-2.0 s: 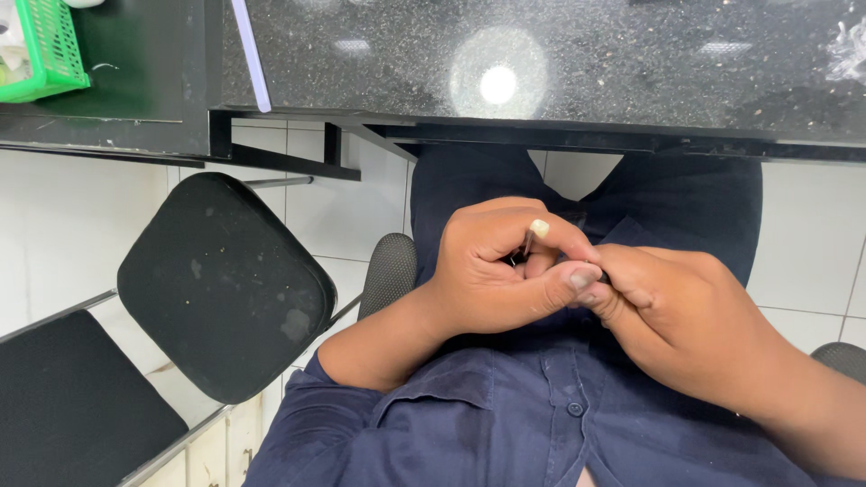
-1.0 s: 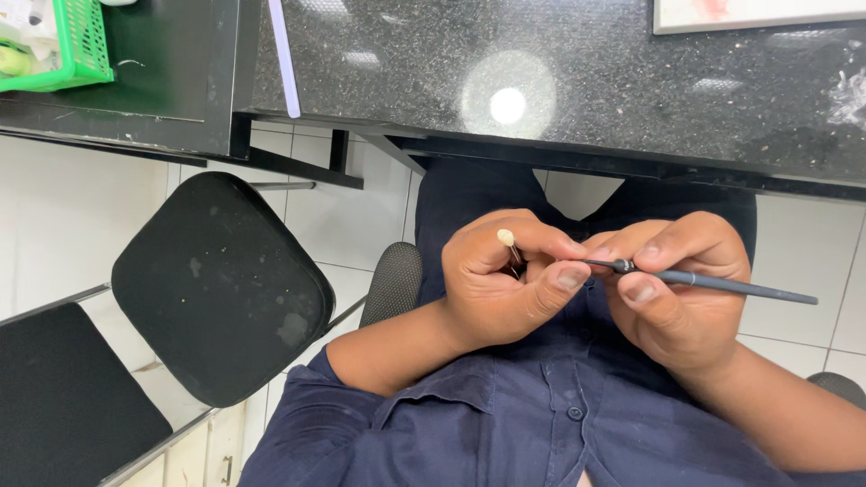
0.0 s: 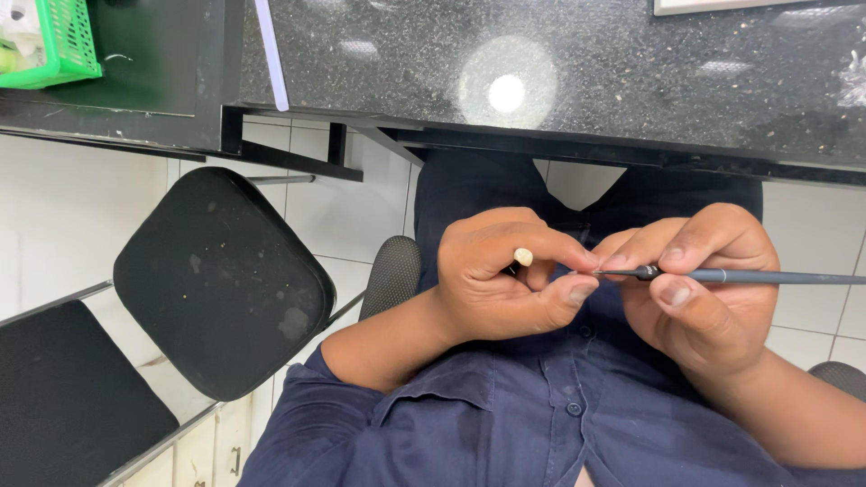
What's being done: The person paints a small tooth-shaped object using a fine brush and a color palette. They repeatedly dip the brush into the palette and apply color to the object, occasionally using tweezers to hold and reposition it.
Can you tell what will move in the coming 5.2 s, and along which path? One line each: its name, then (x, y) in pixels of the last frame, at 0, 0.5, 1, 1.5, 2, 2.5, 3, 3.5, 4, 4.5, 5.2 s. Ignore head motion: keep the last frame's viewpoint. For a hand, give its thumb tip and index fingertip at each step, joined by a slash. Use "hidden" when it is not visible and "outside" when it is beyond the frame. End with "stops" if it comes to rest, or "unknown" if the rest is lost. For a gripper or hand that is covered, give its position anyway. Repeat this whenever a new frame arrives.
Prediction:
fine brush with blue-grey handle: (733, 276) (736, 273) (758, 248) (786, 118) (709, 140) (696, 146) (695, 144) (697, 142) (686, 146) (689, 143) (687, 137)
ivory tooth crown: (524, 256) (542, 259) (541, 196) (560, 107) (553, 117) (556, 112) stops
curved metal holding tweezers: (513, 269) (527, 260) (528, 219) (548, 130) (538, 132) stops
left hand: (594, 287)/(583, 256) (593, 281)/(587, 263) (550, 227)/(570, 226) (546, 130)/(586, 141) (539, 128)/(567, 136) (540, 127)/(568, 128) stops
right hand: (668, 280)/(680, 275) (671, 276)/(685, 272) (700, 252)/(695, 246) (702, 95)/(736, 85) (611, 128)/(636, 103) (600, 141)/(622, 103) (598, 134)/(626, 102) (599, 132)/(622, 102) (596, 137)/(622, 107) (590, 134)/(614, 101) (582, 120)/(611, 97)

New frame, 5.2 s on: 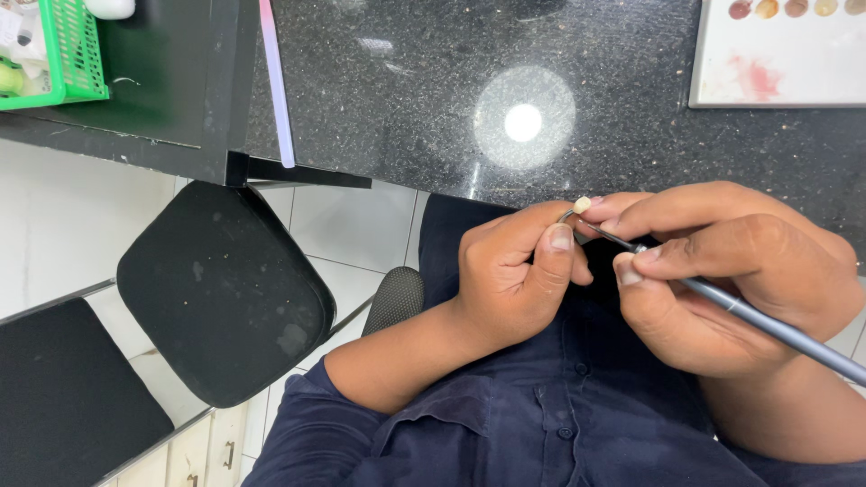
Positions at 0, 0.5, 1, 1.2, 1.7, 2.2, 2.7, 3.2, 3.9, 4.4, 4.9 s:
fine brush with blue-grey handle: (731, 303) (729, 304) (733, 309) (730, 312) (734, 311) (739, 313) (736, 320) (734, 314) (745, 315) stops
right hand: (614, 246)/(650, 238) (611, 245)/(655, 240) (614, 253)/(653, 246) (610, 253)/(649, 252) (615, 254)/(656, 248) (618, 252)/(659, 252) (611, 253)/(645, 255) (618, 248)/(657, 246) (624, 250)/(656, 248) (625, 250)/(653, 246) (629, 248)/(661, 246)

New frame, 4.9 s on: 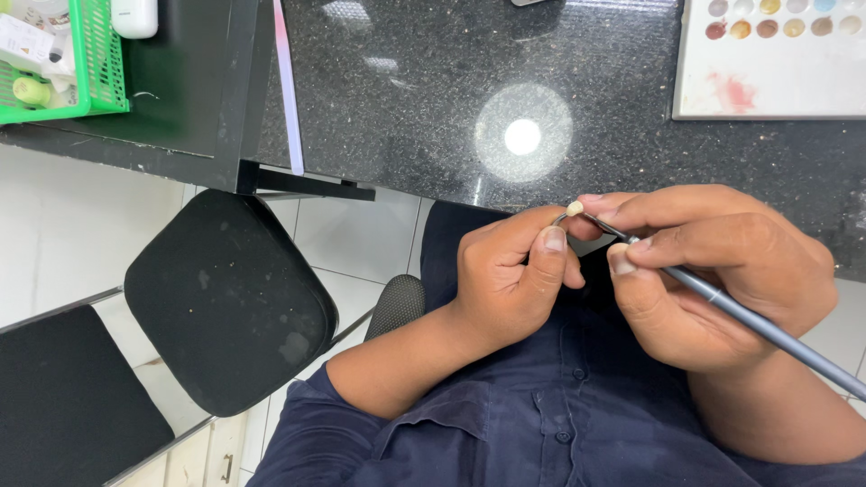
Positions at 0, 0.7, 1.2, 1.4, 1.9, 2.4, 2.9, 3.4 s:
fine brush with blue-grey handle: (720, 300) (727, 305) (721, 304) (719, 301) (722, 304) (722, 303) (729, 312) (716, 233)
ivory tooth crown: (574, 208) (575, 208) (574, 206) (576, 206) (574, 206) (575, 206) (580, 204) (553, 219)
curved metal holding tweezers: (556, 222) (558, 222) (558, 220) (558, 220) (557, 220) (558, 220) (564, 220) (541, 238)
left hand: (560, 228)/(587, 219) (563, 229)/(588, 219) (561, 230)/(588, 217) (559, 229)/(586, 214) (562, 230)/(585, 213) (564, 228)/(586, 217) (567, 228)/(591, 220) (541, 248)/(589, 250)
right hand: (614, 243)/(642, 240) (614, 248)/(637, 246) (608, 249)/(631, 247) (608, 242)/(636, 239) (610, 254)/(635, 250) (605, 245)/(636, 239) (611, 252)/(638, 249) (696, 157)/(699, 137)

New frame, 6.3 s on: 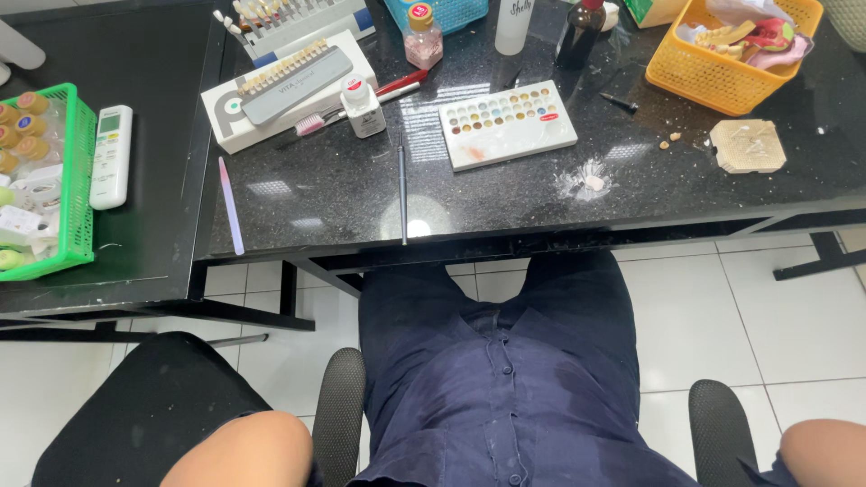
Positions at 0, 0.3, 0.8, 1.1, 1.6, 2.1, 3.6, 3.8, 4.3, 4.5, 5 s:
ivory tooth crown: hidden hidden outside (50, 259) (311, 289) (482, 309) (480, 370) (481, 372) (490, 375) stops
curved metal holding tweezers: hidden hidden outside (0, 219) (101, 169) (457, 321) (454, 356) stops
long angled steel tweezers: hidden hidden (590, 331) (616, 292) (588, 257) (546, 289) (540, 355) stops
light blue face mask: hidden hidden (182, 339) (47, 214) (138, 174) stops
left hand: outside outside outside/(6, 266) outside (111, 181)/(147, 187) (451, 335)/(475, 333) (447, 354)/(456, 351) stops
right hand: (742, 363)/(726, 334) (706, 351)/(688, 319) (544, 346)/(519, 315) (582, 303)/(572, 304) (602, 274)/(576, 285) (557, 310)/(545, 280) (539, 348)/(544, 319) stops

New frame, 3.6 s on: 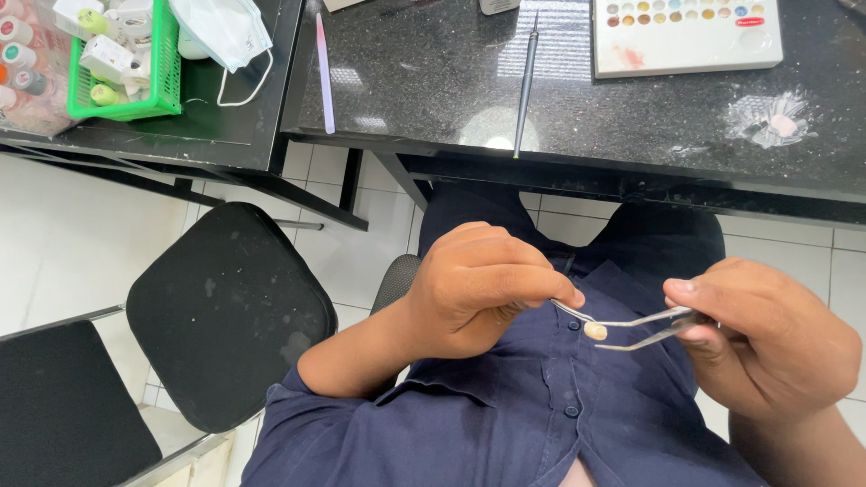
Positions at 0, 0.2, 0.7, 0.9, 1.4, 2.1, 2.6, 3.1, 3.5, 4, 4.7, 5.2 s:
ivory tooth crown: (595, 330) (596, 333) (601, 336) (600, 335) (601, 333) (599, 332) (601, 334) (604, 334) (608, 333) (617, 332) outside outside
curved metal holding tweezers: (563, 307) (563, 308) (566, 310) (565, 309) (566, 307) (565, 308) (567, 309) (568, 309) (571, 308) (575, 308) (547, 267) (609, 251)
long angled steel tweezers: (666, 323) (665, 322) (665, 324) (665, 322) (664, 321) (662, 321) (664, 323) (666, 323) (668, 322) (678, 322) outside outside
left hand: (553, 301)/(567, 301) (553, 303)/(569, 300) (555, 306)/(570, 303) (555, 306)/(570, 303) (558, 306)/(570, 301) (558, 306)/(569, 300) (558, 308)/(570, 303) (562, 309)/(573, 304) (562, 306)/(577, 303) (537, 301)/(582, 297) (549, 268)/(566, 265) (613, 255)/(626, 253)
right hand: (669, 315)/(683, 280) (667, 312)/(681, 280) (671, 310)/(683, 282) (670, 310)/(682, 282) (668, 311)/(681, 280) (667, 309)/(680, 282) (666, 309)/(679, 283) (667, 308)/(683, 283) (673, 300)/(688, 280) (682, 303)/(695, 280) outside outside

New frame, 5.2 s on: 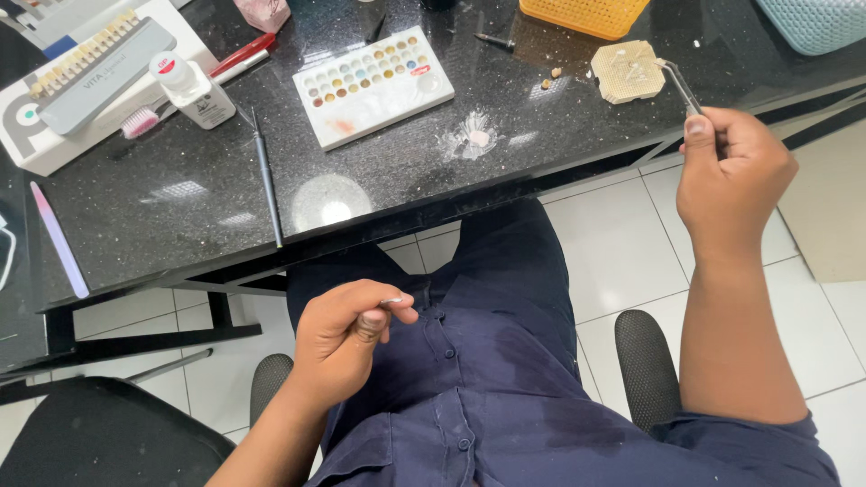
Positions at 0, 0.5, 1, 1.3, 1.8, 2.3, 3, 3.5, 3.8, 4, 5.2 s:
ivory tooth crown: (660, 62) (653, 62) (649, 61) (646, 61) (640, 61) (634, 70) stops
curved metal holding tweezers: (386, 304) (411, 287) (418, 282) (415, 280) (414, 278) (414, 278) (388, 262) (384, 269) (385, 265) (348, 257) (435, 259)
long angled steel tweezers: (687, 97) (683, 98) (680, 97) (679, 97) (673, 95) (675, 95) (720, 35) (696, 45) (684, 60) stops
ivory tooth crown: (556, 72) (556, 72) (556, 72) (556, 72) (556, 72) (556, 72) (556, 72) (556, 72) (556, 72) (556, 72) (529, 223)
left hand: (385, 309)/(406, 298) (407, 293)/(428, 285) (415, 289)/(436, 279) (411, 288)/(432, 278) (411, 287)/(431, 277) (410, 287)/(431, 277) (388, 279)/(415, 261) (377, 284)/(404, 267) (381, 291)/(406, 261) (340, 283)/(375, 247) (416, 276)/(436, 265)
right hand: (700, 115)/(692, 120) (686, 108)/(685, 115) (684, 113)/(680, 118) (685, 115)/(681, 120) (685, 121)/(679, 119) (684, 119)/(680, 116) (736, 77)/(730, 62) (716, 66)/(719, 52) (547, 91)/(545, 81) (562, 62)/(551, 58) (552, 227)/(554, 199)

